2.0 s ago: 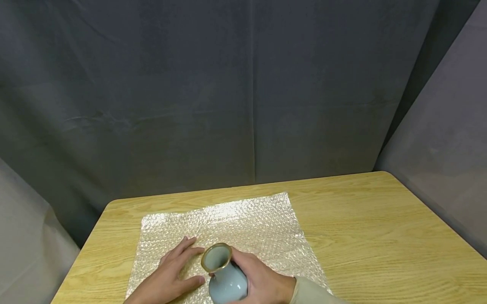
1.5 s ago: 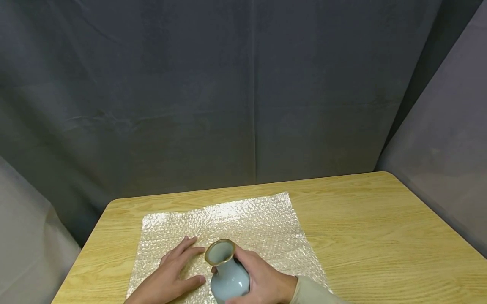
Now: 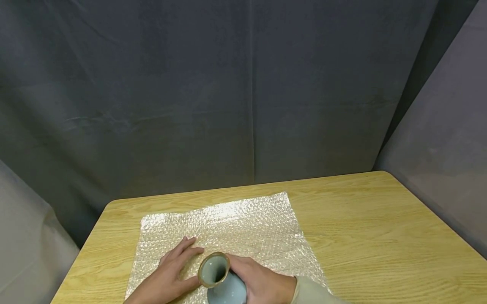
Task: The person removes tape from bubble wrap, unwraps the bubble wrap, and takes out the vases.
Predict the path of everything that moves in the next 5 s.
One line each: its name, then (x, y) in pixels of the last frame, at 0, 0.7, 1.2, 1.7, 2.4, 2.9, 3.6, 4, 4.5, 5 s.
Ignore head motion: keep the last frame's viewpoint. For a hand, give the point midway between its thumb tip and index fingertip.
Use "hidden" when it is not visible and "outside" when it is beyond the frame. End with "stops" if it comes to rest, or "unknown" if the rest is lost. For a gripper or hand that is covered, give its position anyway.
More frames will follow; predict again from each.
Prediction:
pale blue ceramic vase: (224, 285) (224, 286) (225, 287) (228, 289) (228, 288) (229, 286) (230, 285) (230, 284) (231, 282) (233, 278)
right hand: (221, 287) (221, 289) (222, 288) (225, 290) (225, 288) (226, 287) (227, 286) (227, 285) (227, 281) (229, 277)

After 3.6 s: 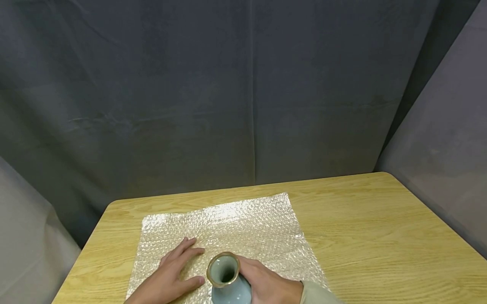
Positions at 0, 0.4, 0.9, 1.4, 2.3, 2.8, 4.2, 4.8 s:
pale blue ceramic vase: (230, 285) (230, 285) (231, 282) (233, 278) (236, 273) (237, 271) (243, 261) (247, 253)
right hand: (227, 286) (227, 286) (227, 281) (229, 278) (231, 272) (232, 270) (238, 260) (242, 251)

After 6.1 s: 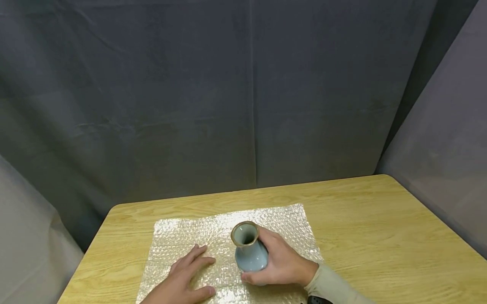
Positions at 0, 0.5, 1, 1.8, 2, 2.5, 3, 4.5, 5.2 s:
pale blue ceramic vase: (250, 252) (253, 244) (255, 240) (267, 239) (271, 237) (274, 233) (277, 230) (289, 219) (295, 215)
right hand: (247, 250) (248, 244) (251, 239) (263, 237) (266, 235) (270, 230) (273, 225) (285, 214) (291, 209)

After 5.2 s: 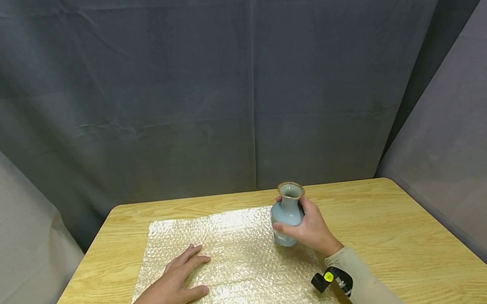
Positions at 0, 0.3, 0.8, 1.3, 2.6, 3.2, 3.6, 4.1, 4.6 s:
pale blue ceramic vase: (288, 214) (289, 212) (293, 209) (297, 207) (306, 204) (310, 204) (313, 204) stops
right hand: (284, 208) (286, 206) (290, 203) (294, 200) (303, 196) (307, 195) (310, 195) (312, 194) (314, 194)

